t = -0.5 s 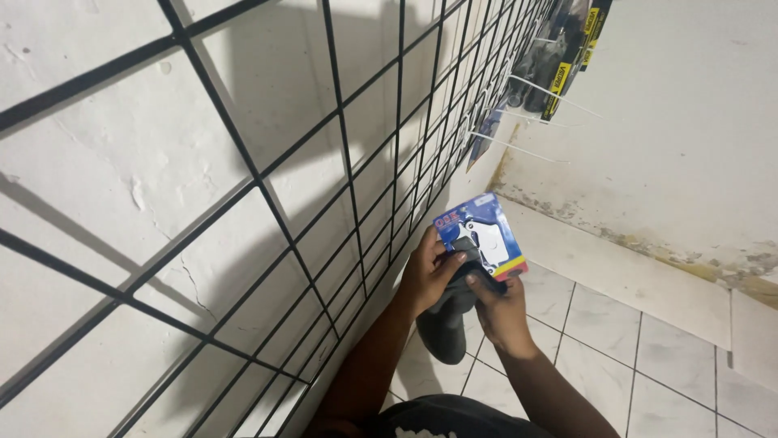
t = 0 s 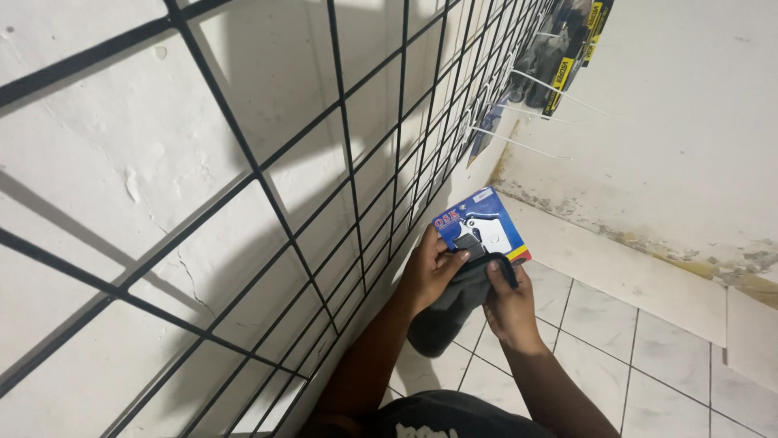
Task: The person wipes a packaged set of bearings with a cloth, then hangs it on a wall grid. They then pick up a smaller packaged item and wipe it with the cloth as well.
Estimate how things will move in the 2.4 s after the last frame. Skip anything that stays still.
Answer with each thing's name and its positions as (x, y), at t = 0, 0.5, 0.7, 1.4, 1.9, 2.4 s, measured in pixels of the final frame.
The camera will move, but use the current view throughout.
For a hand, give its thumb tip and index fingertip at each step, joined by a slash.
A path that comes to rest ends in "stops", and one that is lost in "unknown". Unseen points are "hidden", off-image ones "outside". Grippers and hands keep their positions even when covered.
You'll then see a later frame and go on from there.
left hand: (469, 254)/(458, 229) (469, 259)/(455, 227) (468, 257)/(455, 231) (466, 263)/(456, 242) (470, 263)/(460, 246) (469, 265)/(461, 248)
right hand: (489, 261)/(490, 260) (463, 269)/(475, 257) (476, 263)/(481, 260) (462, 276)/(484, 258) (474, 268)/(488, 254) (488, 268)/(490, 256)

